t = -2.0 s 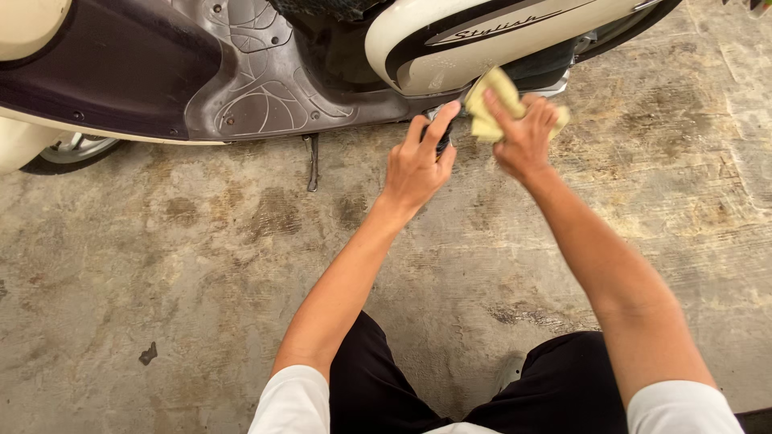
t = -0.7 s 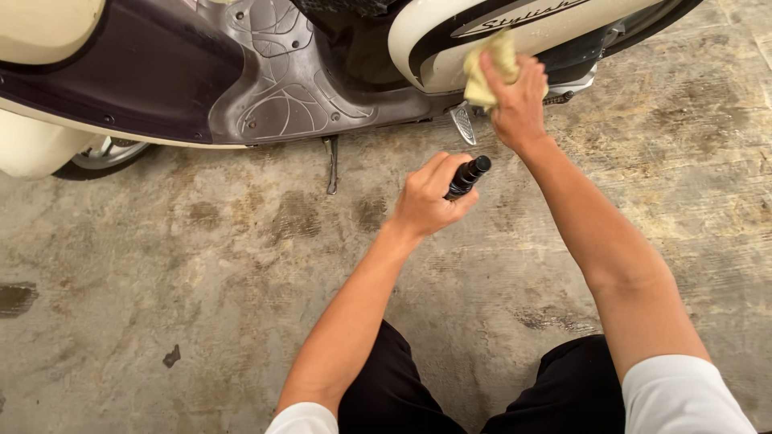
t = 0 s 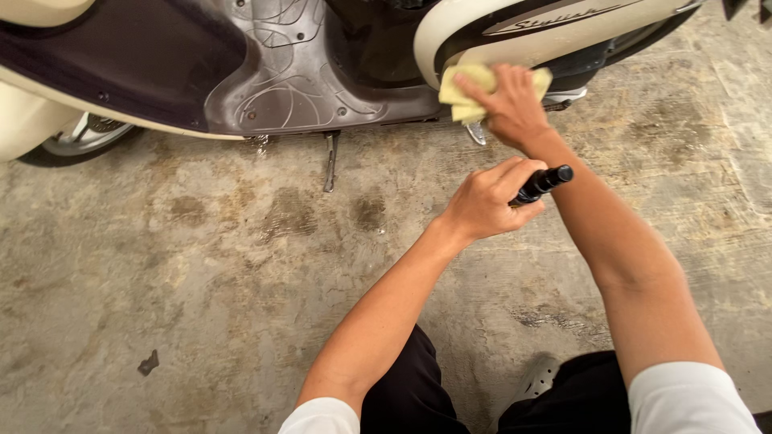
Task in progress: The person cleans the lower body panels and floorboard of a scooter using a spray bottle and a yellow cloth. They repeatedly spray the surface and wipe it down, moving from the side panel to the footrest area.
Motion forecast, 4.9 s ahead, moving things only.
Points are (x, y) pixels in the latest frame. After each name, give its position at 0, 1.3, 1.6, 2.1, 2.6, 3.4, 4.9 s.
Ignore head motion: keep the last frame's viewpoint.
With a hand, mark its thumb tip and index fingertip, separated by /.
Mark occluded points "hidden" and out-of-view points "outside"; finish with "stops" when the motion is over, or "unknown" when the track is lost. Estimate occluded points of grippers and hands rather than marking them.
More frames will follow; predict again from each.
black spray bottle: (537, 186) (486, 178) (483, 176) (480, 177) (484, 180) (491, 191) (503, 202)
yellow cloth: (480, 92) (457, 45) (463, 82) (495, 90) (485, 97) (530, 34) (466, 59)
left hand: (537, 201)/(541, 168) (483, 192)/(483, 162) (485, 188)/(487, 162) (484, 192)/(484, 160) (484, 194)/(487, 163) (493, 201)/(498, 175) (501, 213)/(509, 188)
right hand: (488, 101)/(455, 78) (468, 68)/(446, 32) (462, 91)/(432, 68) (500, 93)/(464, 77) (481, 103)/(452, 84) (552, 45)/outside (488, 76)/(460, 36)

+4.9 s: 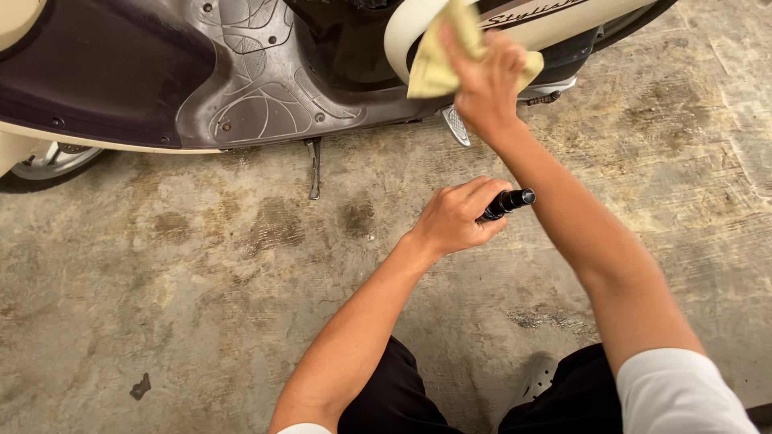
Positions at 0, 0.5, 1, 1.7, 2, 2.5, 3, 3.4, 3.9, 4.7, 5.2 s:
black spray bottle: (501, 205) (510, 201) (510, 201) (505, 204) (495, 206) (486, 213) (484, 214) (484, 215) (478, 214) stops
yellow cloth: (456, 55) (501, 37) (457, 57) (501, 55) (478, 80) (542, 63) (535, 65) (509, 83) (523, 96) (502, 94) (536, 92)
left hand: (500, 216)/(507, 190) (507, 210)/(515, 185) (508, 209)/(513, 184) (503, 210)/(512, 189) (494, 218)/(501, 190) (486, 225)/(497, 198) (487, 222)/(497, 200) (484, 224)/(496, 201) (478, 221)/(488, 201) stops
right hand: (481, 71)/(448, 32) (515, 52)/(517, 10) (473, 71)/(449, 39) (506, 67)/(505, 30) (498, 101)/(474, 59) (558, 69)/(569, 22) (564, 68)/(558, 29) (524, 100)/(516, 55) (549, 88)/(570, 60) (495, 112)/(530, 68) (532, 95)/(579, 62)

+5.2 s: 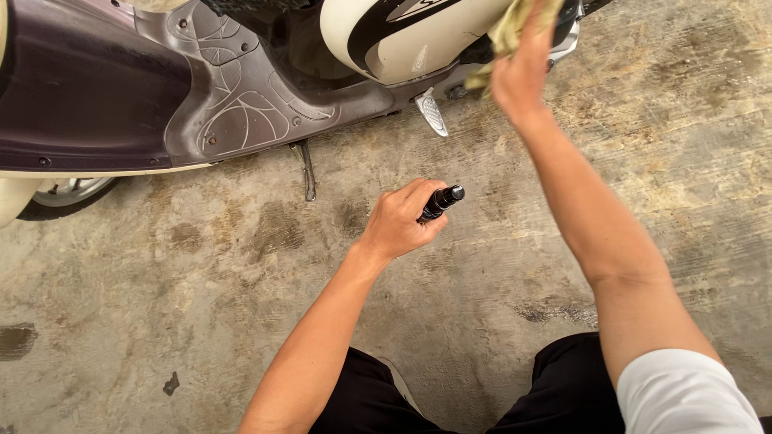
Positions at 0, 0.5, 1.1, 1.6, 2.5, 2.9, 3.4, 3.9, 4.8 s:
yellow cloth: (507, 36) (528, 25) (435, 107) (463, 80) (490, 57) (463, 58) (491, 42) (457, 74) (459, 77)
right hand: (508, 38)/outside (558, 28)/outside (450, 118)/(411, 94) (469, 86)/(440, 62) (492, 59)/(477, 36) (468, 75)/(462, 38) (500, 37)/(522, 1) (455, 88)/(456, 59) (475, 91)/(466, 54)

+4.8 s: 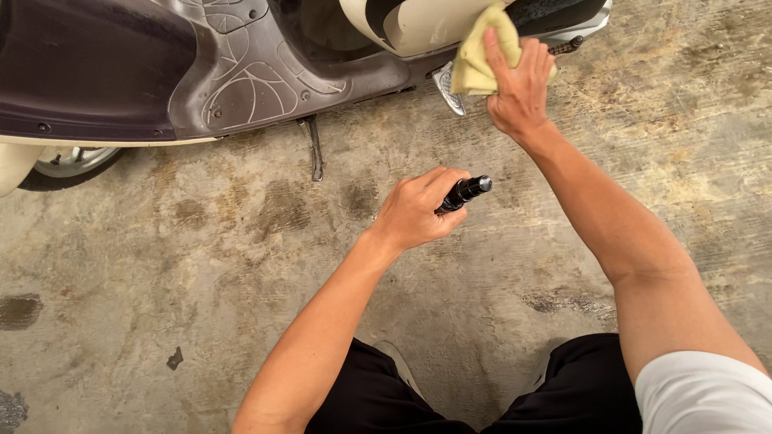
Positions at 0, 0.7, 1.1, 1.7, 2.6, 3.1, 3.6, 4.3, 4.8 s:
black spray bottle: (457, 195) (457, 195) (464, 196) (471, 195) (251, 155) (271, 143) (253, 130) (216, 121) (265, 114)
yellow cloth: (485, 54) (471, 37) (442, 74) (448, 77) (460, 67) (412, 159) (380, 144) (354, 142) (356, 122)
left hand: (459, 211)/(467, 179) (458, 209)/(466, 178) (462, 207)/(468, 178) (468, 206)/(477, 175) (278, 159)/(239, 112) (288, 150)/(274, 101) (269, 145)/(275, 107) (234, 122)/(227, 101) (279, 130)/(291, 115)
right hand: (501, 71)/(495, 28) (470, 53)/(470, 15) (461, 92)/(430, 56) (458, 98)/(438, 54) (481, 83)/(449, 53) (426, 173)/(387, 138) (400, 155)/(366, 127) (346, 134)/(356, 129) (353, 137)/(368, 108)

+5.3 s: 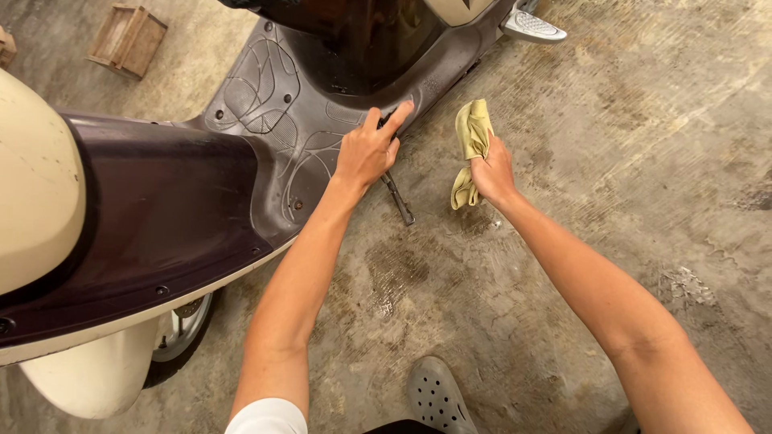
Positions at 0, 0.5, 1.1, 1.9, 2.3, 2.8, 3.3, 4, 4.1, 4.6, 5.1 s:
black spray bottle: (384, 127) (364, 124) (368, 164) (382, 164) (381, 146) (376, 155) (375, 154) (374, 153) (374, 150) stops
yellow cloth: (472, 142) (464, 139) (398, 125) (428, 77) (440, 58) (463, 67) (485, 31) (481, 45) (465, 66) (467, 83) (404, 124)
left hand: (395, 141)/(408, 103) (380, 135)/(384, 95) (376, 172)/(364, 149) (388, 177)/(384, 147) (391, 160)/(389, 133) (386, 158)/(379, 141) (386, 156)/(379, 143) (384, 155)/(379, 141) (385, 155)/(380, 142) (382, 154)/(377, 139) (381, 154)/(372, 139)
right hand: (471, 142)/(472, 134) (463, 150)/(466, 121) (422, 144)/(383, 114) (450, 91)/(417, 59) (464, 87)/(448, 34) (473, 80)/(466, 42) (488, 72)/(502, 15) (481, 74)/(482, 26) (472, 94)/(464, 51) (474, 96)/(474, 55) (425, 145)/(396, 108)

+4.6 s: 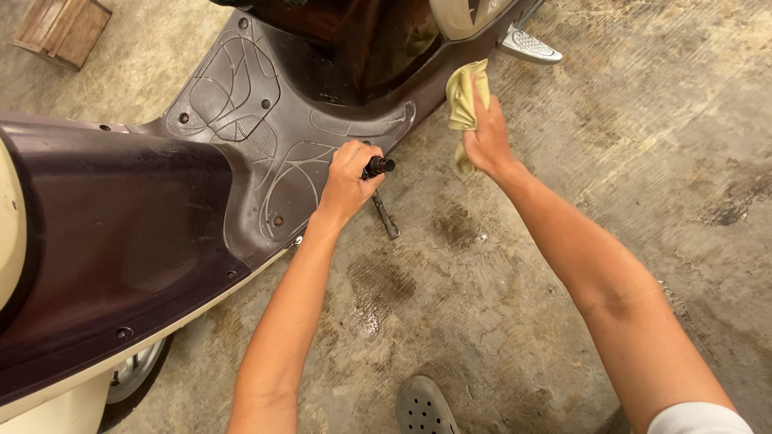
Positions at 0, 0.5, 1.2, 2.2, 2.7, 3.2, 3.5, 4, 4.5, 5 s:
black spray bottle: (374, 168) (371, 167) (358, 171) (364, 131) (341, 113) (323, 104) (331, 122) (351, 159) (348, 163) (342, 163)
yellow cloth: (466, 102) (402, 141) (419, 128) (393, 156) (398, 144) (408, 137) (400, 141) (434, 70) (453, 70) (446, 100)
left hand: (383, 173)/(380, 158) (382, 174)/(374, 158) (370, 176)/(360, 164) (369, 148)/(363, 97) (354, 124)/(367, 86) (344, 111)/(339, 78) (353, 132)/(351, 104) (358, 168)/(349, 149) (357, 171)/(348, 150) (352, 166)/(343, 151)
right hand: (472, 115)/(474, 75) (422, 163)/(395, 125) (438, 147)/(413, 116) (398, 188)/(388, 144) (412, 169)/(395, 127) (418, 160)/(407, 119) (415, 163)/(399, 125) (424, 97)/(441, 50) (458, 99)/(466, 43) (473, 116)/(445, 77)

